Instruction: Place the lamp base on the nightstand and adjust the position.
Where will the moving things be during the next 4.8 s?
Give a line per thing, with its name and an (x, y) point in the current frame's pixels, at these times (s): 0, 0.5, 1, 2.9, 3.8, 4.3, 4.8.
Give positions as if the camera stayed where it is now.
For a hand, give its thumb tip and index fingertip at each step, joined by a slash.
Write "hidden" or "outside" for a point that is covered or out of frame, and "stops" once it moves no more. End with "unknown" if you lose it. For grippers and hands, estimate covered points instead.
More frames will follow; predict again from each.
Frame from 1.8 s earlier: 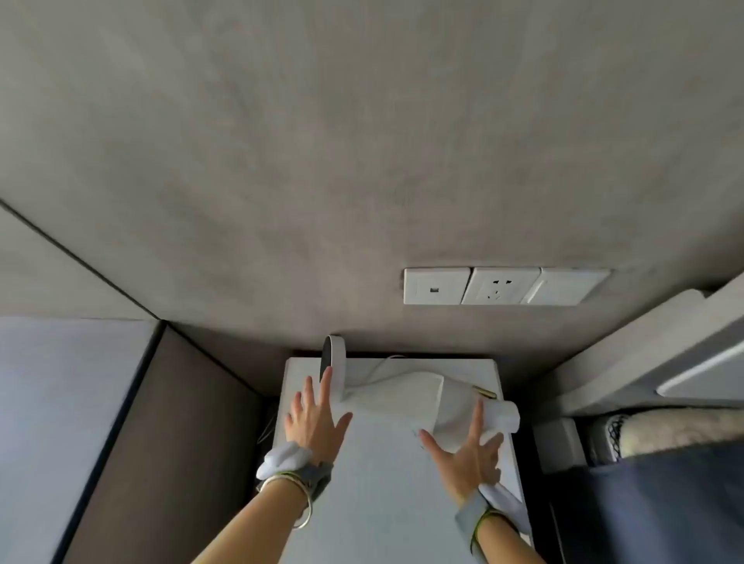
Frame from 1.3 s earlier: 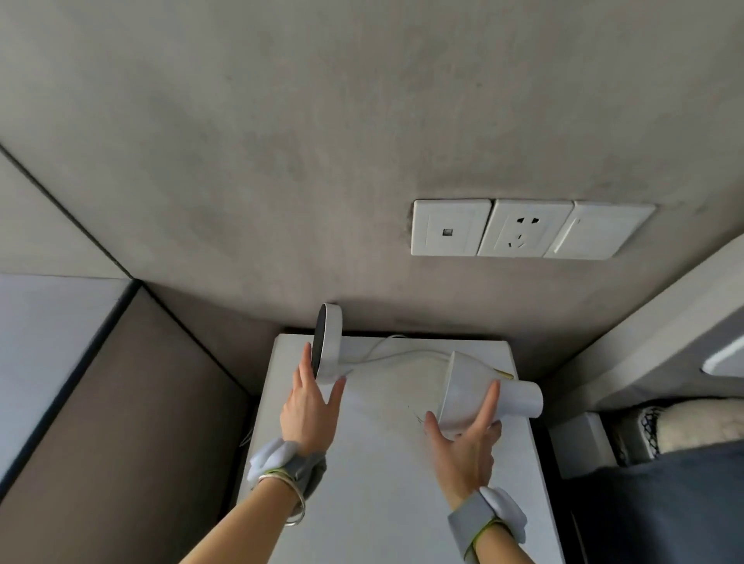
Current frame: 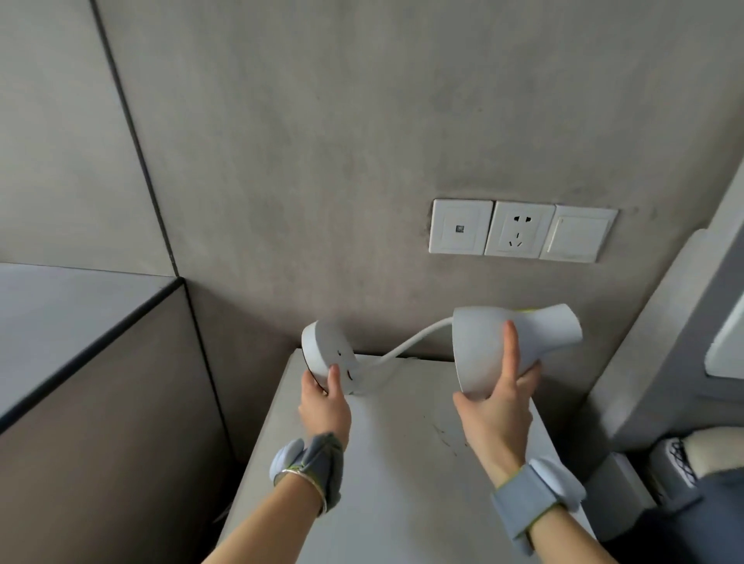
white gooseneck desk lamp: (456, 343) (403, 308) (368, 314) (435, 361) (537, 415) (542, 412) (536, 407)
left hand: (332, 366)/(330, 375) (308, 367)/(307, 383) (312, 391)/(287, 364) (330, 411)/(300, 369) (418, 470)/(365, 421) (379, 430)/(353, 415) (364, 427)/(370, 399)
right hand: (466, 395)/(505, 320) (417, 356)/(416, 271) (401, 358)/(360, 287) (334, 426)/(352, 389) (421, 481)/(441, 412) (416, 483)/(476, 428) (369, 478)/(446, 443)

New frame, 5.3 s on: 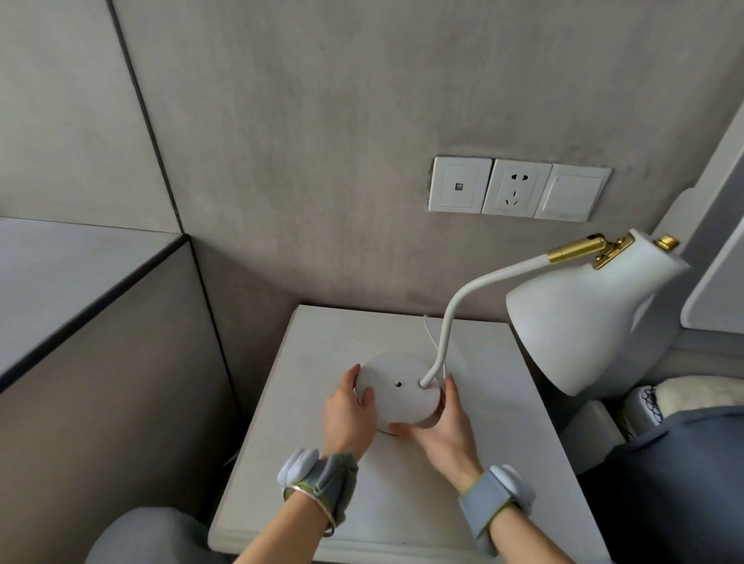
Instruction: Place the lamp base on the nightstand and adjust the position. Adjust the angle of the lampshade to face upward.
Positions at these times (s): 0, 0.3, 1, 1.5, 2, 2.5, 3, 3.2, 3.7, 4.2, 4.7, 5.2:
white gooseneck desk lamp: (523, 320) (502, 301) (494, 298) (473, 289) (443, 280) (436, 278) (435, 276) (435, 276) (435, 272) (458, 271) (477, 268) (493, 273)
left hand: (367, 388)/(357, 363) (378, 416)/(357, 390) (373, 373)/(375, 361) (373, 386)/(369, 373) (383, 393)/(370, 382) (379, 393)/(362, 373) (381, 383)/(362, 355) (393, 378)/(382, 348) (396, 385)/(390, 355) (398, 356)/(394, 347) (490, 253)/(500, 268) (490, 266)/(501, 278)
right hand: (387, 427)/(440, 367) (415, 446)/(436, 366) (365, 439)/(442, 397) (376, 433)/(449, 382) (408, 440)/(447, 362) (409, 438)/(439, 358) (445, 335)/(471, 316) (468, 280)/(501, 261) (484, 261)/(490, 245) (503, 278)/(517, 268) (534, 293)/(538, 269) (570, 250)/(573, 244)

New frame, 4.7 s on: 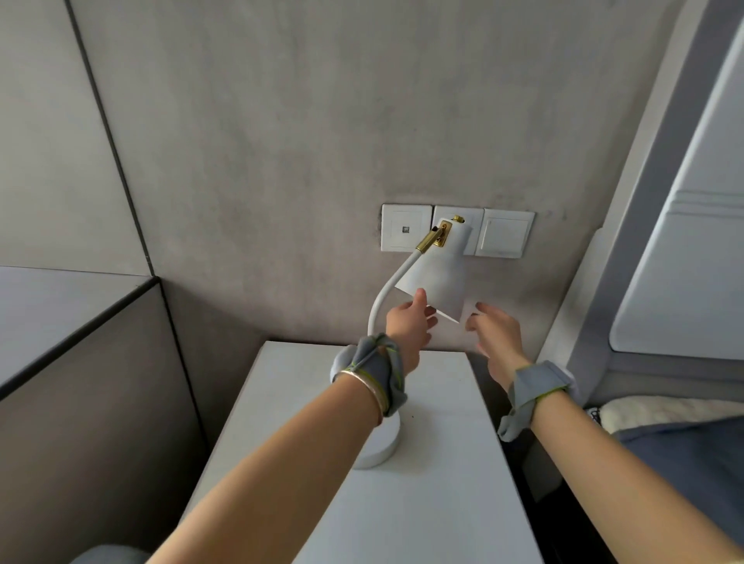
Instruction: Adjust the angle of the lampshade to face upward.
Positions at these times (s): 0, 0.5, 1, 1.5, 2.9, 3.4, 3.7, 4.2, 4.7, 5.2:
white gooseneck desk lamp: (416, 302) (429, 307) (433, 339) (391, 375) (346, 396) (343, 400) (342, 406) (337, 385) (346, 383) (358, 408)
left hand: (423, 289)/(435, 302) (423, 301)/(433, 311) (407, 310)/(421, 322) (372, 317)/(355, 335) (332, 349)/(339, 338) (325, 346)/(338, 345) (318, 330)/(332, 356) (321, 276)/(318, 348) (333, 274)/(336, 347) (308, 536)/(330, 363)
right hand: (468, 323)/(475, 302) (492, 285)/(498, 279) (489, 280)/(490, 265) (414, 319)/(431, 294) (354, 360)/(355, 329) (350, 360)/(347, 337) (353, 340)/(350, 358) (336, 298)/(356, 359) (356, 288)/(359, 348) (401, 305)/(378, 359)

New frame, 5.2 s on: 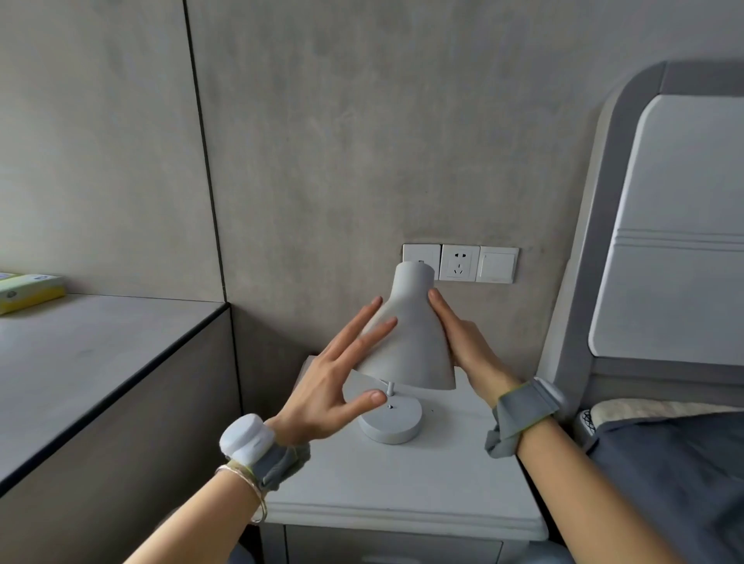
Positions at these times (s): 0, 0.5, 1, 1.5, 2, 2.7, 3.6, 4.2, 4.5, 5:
white gooseneck desk lamp: (401, 351) (399, 351) (396, 335) (394, 322) (395, 301) (398, 308) (400, 304) (400, 312) stops
left hand: (387, 380)/(390, 312) (383, 363)/(390, 310) (379, 320)/(388, 288) (377, 245)/(388, 235) (385, 195)/(369, 245) (366, 218)/(398, 226) (371, 208)/(389, 250) (370, 221)/(401, 228) (369, 221)/(402, 219) (354, 255)/(375, 259)
right hand: (425, 290)/(412, 325) (408, 371)/(419, 316) (409, 323)/(417, 291) (412, 252)/(408, 238) (413, 198)/(421, 251) (442, 229)/(412, 245) (448, 216)/(441, 261) (451, 233)/(426, 255) (458, 234)/(431, 232) (465, 267)/(448, 287)

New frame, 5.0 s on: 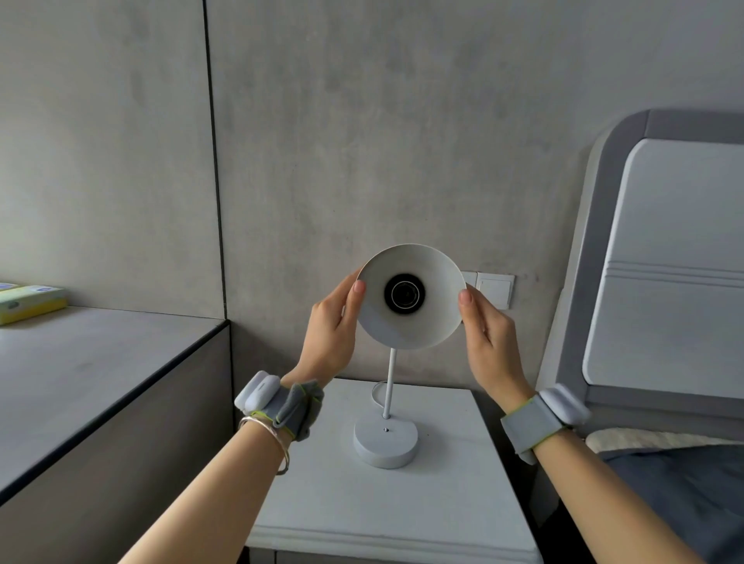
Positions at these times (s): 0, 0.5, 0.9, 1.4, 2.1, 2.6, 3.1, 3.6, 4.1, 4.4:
white gooseneck desk lamp: (401, 334) (400, 334) (397, 334) (403, 332) (402, 330) (400, 330) (411, 333) (424, 325) (429, 314) (437, 315)
left hand: (359, 280)/(378, 283) (354, 277)/(371, 292) (351, 280)/(367, 289) (362, 259)/(391, 282) (356, 263)/(368, 283) (346, 270)/(377, 266) (361, 377)/(358, 362) (383, 453)/(357, 418) (385, 452)/(360, 414) (387, 454)/(363, 415)
right hand: (463, 294)/(446, 312) (458, 297)/(441, 299) (458, 293)/(438, 292) (461, 271)/(440, 295) (459, 271)/(437, 283) (470, 290)/(435, 276) (403, 412)/(429, 385) (379, 467)/(412, 419) (385, 466)/(416, 420) (388, 468)/(417, 421)

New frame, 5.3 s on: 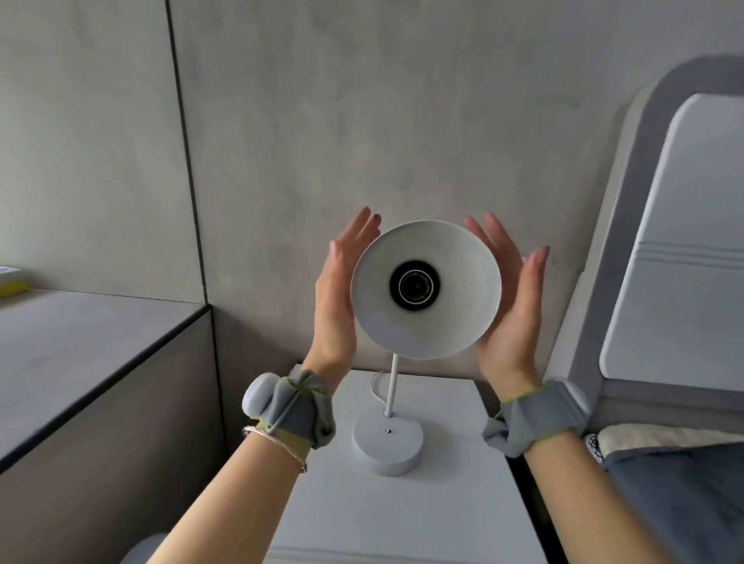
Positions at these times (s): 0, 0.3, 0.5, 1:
left hand: (341, 237)/(373, 210) (377, 231)/(421, 236) (373, 230)/(419, 247) (374, 222)/(412, 253)
right hand: (527, 248)/(478, 218) (475, 239)/(432, 236) (473, 239)/(441, 267) (472, 227)/(483, 287)

